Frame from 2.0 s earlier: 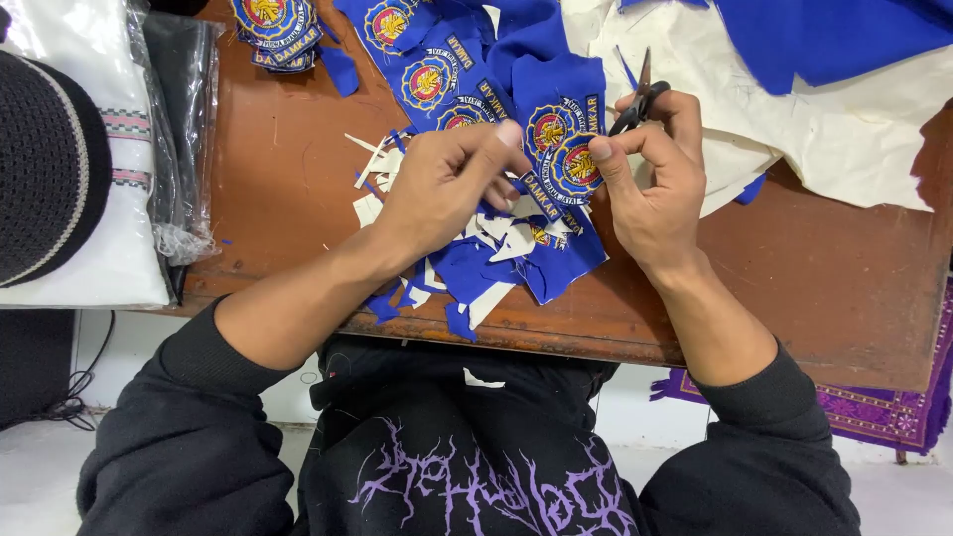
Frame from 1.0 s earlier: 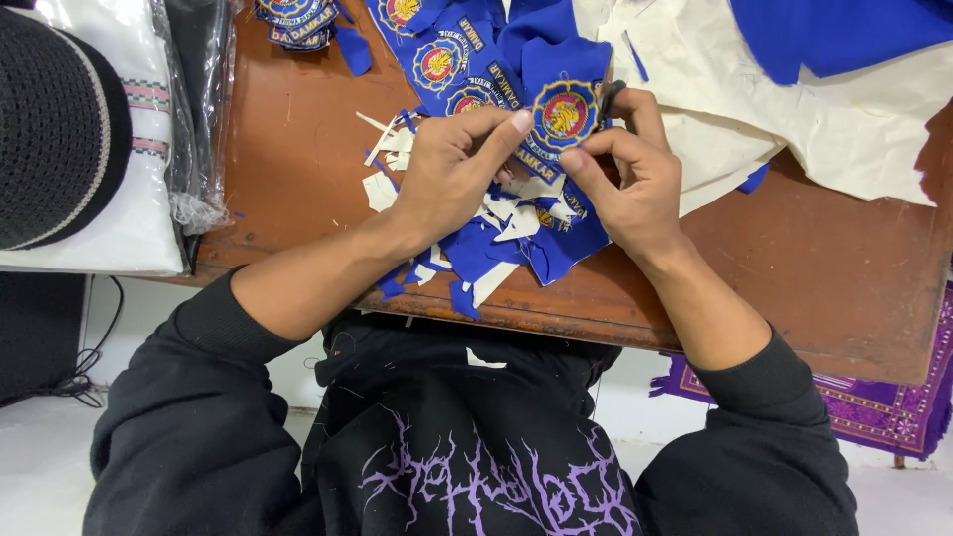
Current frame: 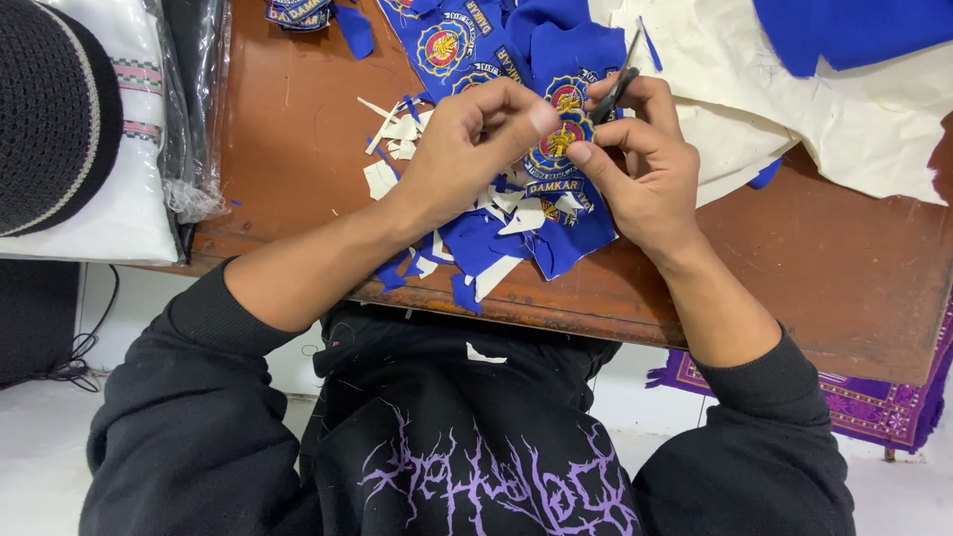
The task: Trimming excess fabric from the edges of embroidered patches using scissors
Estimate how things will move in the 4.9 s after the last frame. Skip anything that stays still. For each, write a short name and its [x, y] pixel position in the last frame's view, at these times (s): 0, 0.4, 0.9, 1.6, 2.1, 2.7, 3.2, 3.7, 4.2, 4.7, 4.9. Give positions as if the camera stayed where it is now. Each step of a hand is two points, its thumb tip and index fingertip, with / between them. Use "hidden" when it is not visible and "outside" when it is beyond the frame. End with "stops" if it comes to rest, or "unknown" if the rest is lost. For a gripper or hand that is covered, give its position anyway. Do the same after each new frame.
black-handled scissors: [618, 86] [617, 78] [608, 68] [589, 92] [608, 76] [610, 73] [612, 94] [618, 90] [676, 66] [670, 60] [678, 56]
trimmed embroidered patch: [558, 149] [559, 152] [568, 150] [542, 148] [555, 129] [566, 150] outside outside outside stops
embroidered patch on blue fabric square: [572, 82] [572, 82] [572, 82] [572, 82] [572, 82] [572, 82] [572, 82] [572, 82] [572, 82] [562, 45] [568, 56]
left hand: [552, 115]/[550, 130] [541, 101]/[511, 152] [559, 152]/[541, 160] [517, 75]/[521, 127] [536, 95]/[540, 122] [561, 154]/[562, 147] outside/[316, 9] [421, 33]/[425, 32] [538, 123]/[495, 132] [523, 38]/[511, 44] [537, 51]/[523, 49]
right hand: [574, 144]/[582, 155] [584, 149]/[585, 162] [594, 144]/[592, 158] [559, 166]/[565, 167] [571, 154]/[578, 156] [596, 129]/[587, 156] [621, 110]/[630, 101] [592, 127]/[627, 79] [650, 81]/[690, 76] [638, 85]/[683, 76] [648, 88]/[686, 53]

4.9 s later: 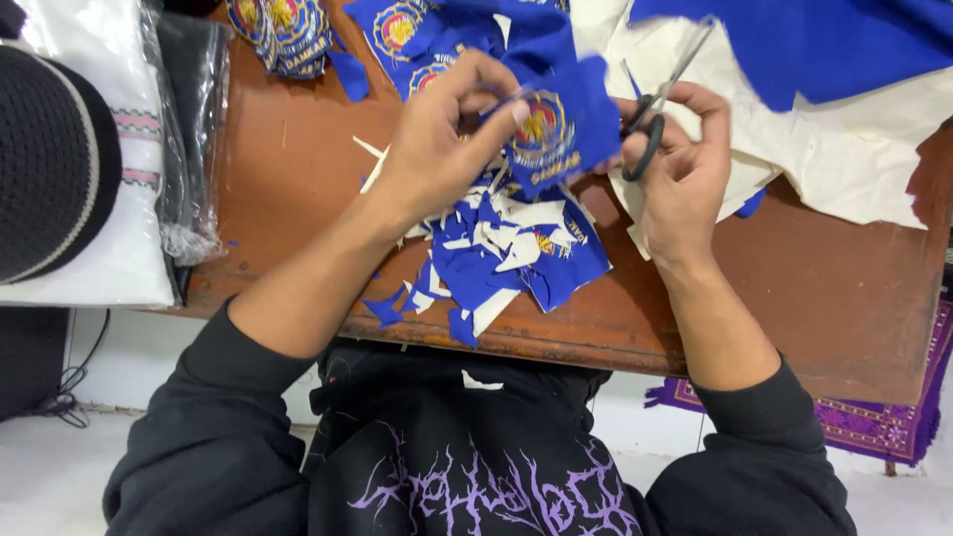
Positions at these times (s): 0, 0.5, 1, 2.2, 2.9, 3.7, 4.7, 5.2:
black-handled scissors: [657, 107] [667, 110] [683, 112] [619, 138] [606, 133] [627, 148] [560, 195] [559, 192]
embroidered patch on blue fabric square: [551, 127] [583, 131] [597, 119] [541, 126] [546, 201] [556, 219] [491, 64] [500, 76]
left hand: [523, 106]/[510, 104] [556, 165]/[543, 158] [555, 154]/[552, 129] [554, 171]/[552, 152] [534, 165]/[536, 171] [552, 201]/[542, 190] [523, 115]/[499, 85] [528, 125]/[516, 104]
right hand: [630, 137]/[664, 103] [621, 141]/[666, 110] [633, 138]/[677, 105] [578, 169]/[624, 132] [602, 162]/[606, 140] [597, 196]/[617, 149] [552, 229]/[562, 179] [553, 224]/[540, 182]

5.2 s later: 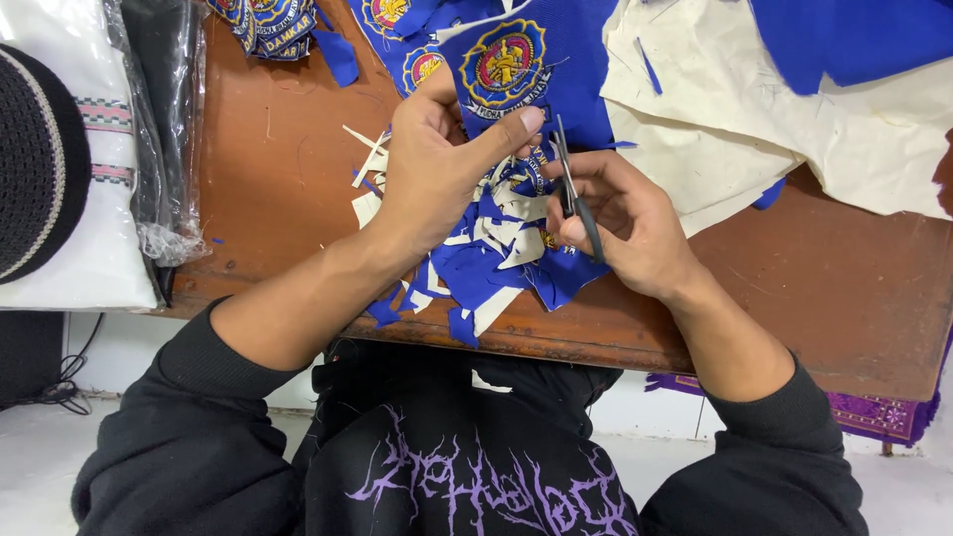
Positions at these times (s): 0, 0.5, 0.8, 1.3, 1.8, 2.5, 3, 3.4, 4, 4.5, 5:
embroidered patch on blue fabric square: [511, 67] [520, 87] [522, 87] [518, 83] [517, 80] [524, 86] [520, 84] [518, 80] [514, 79] [522, 66] [542, 56]
left hand: [538, 115]/[524, 90] [542, 129]/[526, 72] [543, 129]/[527, 71] [544, 128]/[528, 81] [543, 127]/[523, 97] [546, 135]/[531, 90] [547, 133]/[527, 97] [547, 131]/[527, 107] [546, 129]/[529, 110] [536, 124]/[517, 87] [523, 111]/[502, 98]
right hand: [563, 224]/[548, 175] [559, 229]/[546, 181] [566, 232]/[546, 186] [566, 230]/[546, 187] [565, 227]/[545, 190] [565, 225]/[546, 186] [567, 226]/[545, 186] [565, 224]/[546, 189] [562, 224]/[546, 190] [562, 228]/[542, 195] [562, 234]/[538, 199]

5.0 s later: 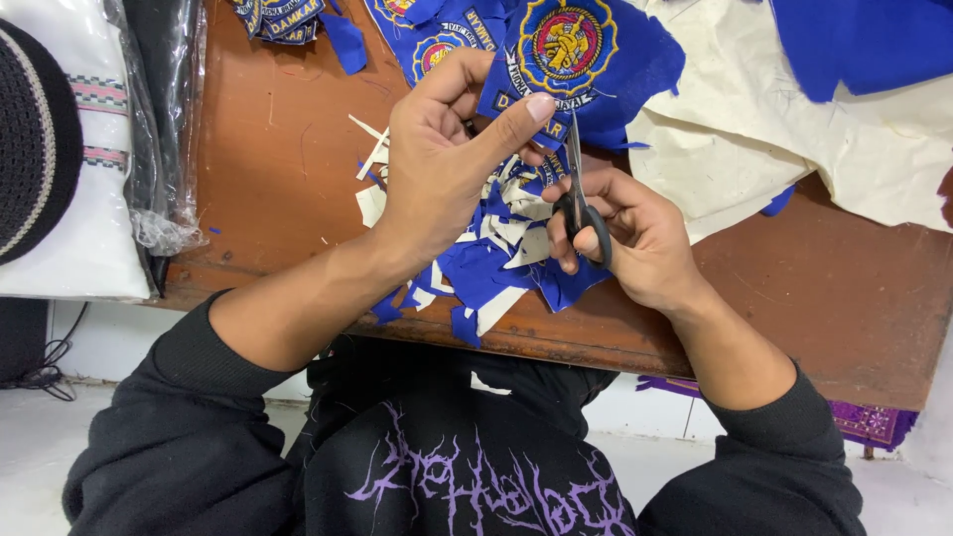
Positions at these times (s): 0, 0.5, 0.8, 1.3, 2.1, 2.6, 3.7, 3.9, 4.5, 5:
black-handled scissors: [576, 194] [576, 194] [574, 195] [573, 198] [569, 195] [566, 192] [583, 171] [564, 199] [578, 193] [577, 193]
embroidered patch on blue fabric square: [569, 52] [571, 51] [578, 53] [591, 69] [561, 83] [573, 75] [518, 21] [550, 31] [587, 51] [589, 60]
left hand: [546, 109]/[523, 94] [544, 103]/[528, 98] [546, 100]/[533, 98] [554, 110]/[531, 99] [558, 106]/[531, 125] [544, 112]/[519, 106] [501, 61]/[466, 84] [525, 83]/[487, 100] [545, 111]/[506, 119] [543, 115]/[520, 109]
right hand: [577, 236]/[552, 199] [576, 239]/[552, 200] [570, 241]/[551, 198] [570, 244]/[554, 202] [560, 230]/[550, 194] [552, 227]/[555, 185] [572, 205]/[558, 172] [556, 237]/[541, 200] [577, 231]/[554, 195] [581, 231]/[554, 198]

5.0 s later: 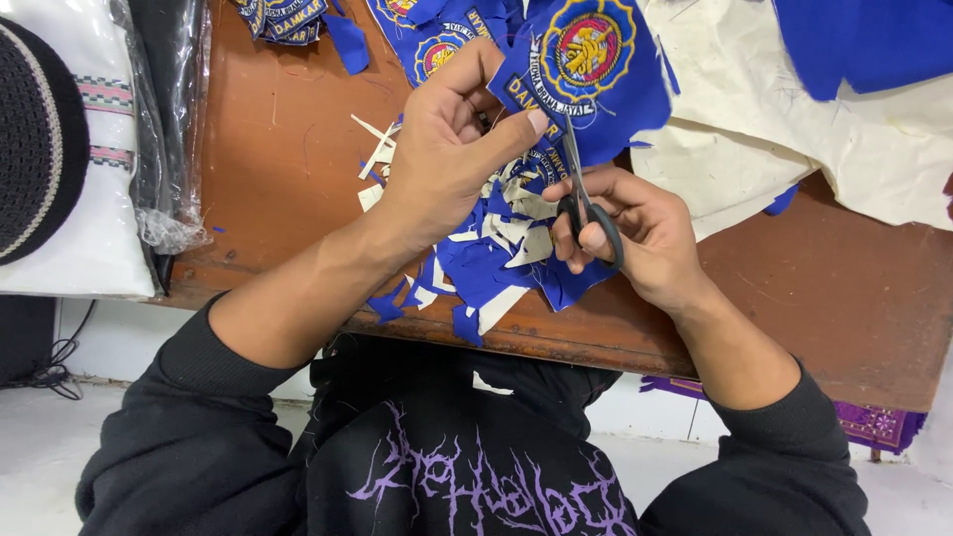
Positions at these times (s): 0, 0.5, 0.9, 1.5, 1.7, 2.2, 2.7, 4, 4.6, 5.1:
black-handled scissors: [578, 191] [582, 195] [584, 193] [600, 182] [601, 181] [601, 184] [598, 190] [579, 194] stops
embroidered patch on blue fabric square: [588, 57] [609, 77] [606, 78] [573, 65] [565, 72] [557, 83] [552, 92] [528, 92] [528, 92] [534, 102]
left hand: [542, 112]/[520, 106] [555, 113]/[535, 117] [556, 115]/[525, 125] [570, 148]/[563, 114] [575, 158]/[572, 122] [574, 166]/[568, 142] [574, 162]/[569, 114] [559, 134]/[554, 129] [560, 132]/[551, 139] [566, 143]/[557, 147]
right hand: [581, 229]/[554, 196] [592, 242]/[559, 203] [596, 243]/[574, 213] [603, 228]/[572, 186] [603, 228]/[575, 187] [602, 234]/[581, 190] [592, 238]/[579, 189] [573, 240]/[560, 192] [573, 240]/[558, 195] [577, 238]/[564, 202]

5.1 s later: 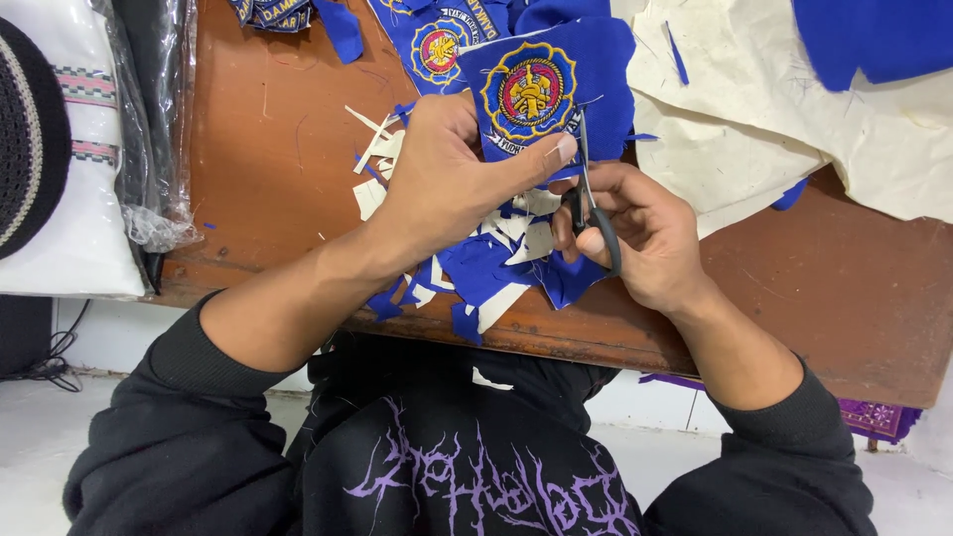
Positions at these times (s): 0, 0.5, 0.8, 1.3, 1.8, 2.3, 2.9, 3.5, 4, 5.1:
black-handled scissors: [585, 191] [583, 191] [589, 186] [589, 184] [561, 221] [580, 204] [582, 199] [580, 204] [586, 197] [588, 193]
embroidered patch on blue fabric square: [538, 95] [536, 92] [543, 84] [580, 56] [526, 31] [590, 47] [610, 76] [591, 58] [611, 71] [620, 97]
left hand: [572, 139]/[562, 143] [572, 136]/[556, 152] [579, 144]/[565, 143] [563, 120]/[562, 110] [526, 90]/[493, 100] [543, 90]/[527, 75] [552, 101]/[523, 90] [544, 92]/[517, 85] [551, 104]/[532, 93] [564, 126]/[573, 111]
right hand: [582, 238]/[568, 199] [580, 240]/[564, 198] [585, 233]/[571, 194] [589, 229]/[576, 202] [567, 269]/[534, 222] [584, 242]/[554, 205] [581, 240]/[559, 197] [582, 247]/[557, 205] [588, 242]/[565, 203] [591, 238]/[567, 194]

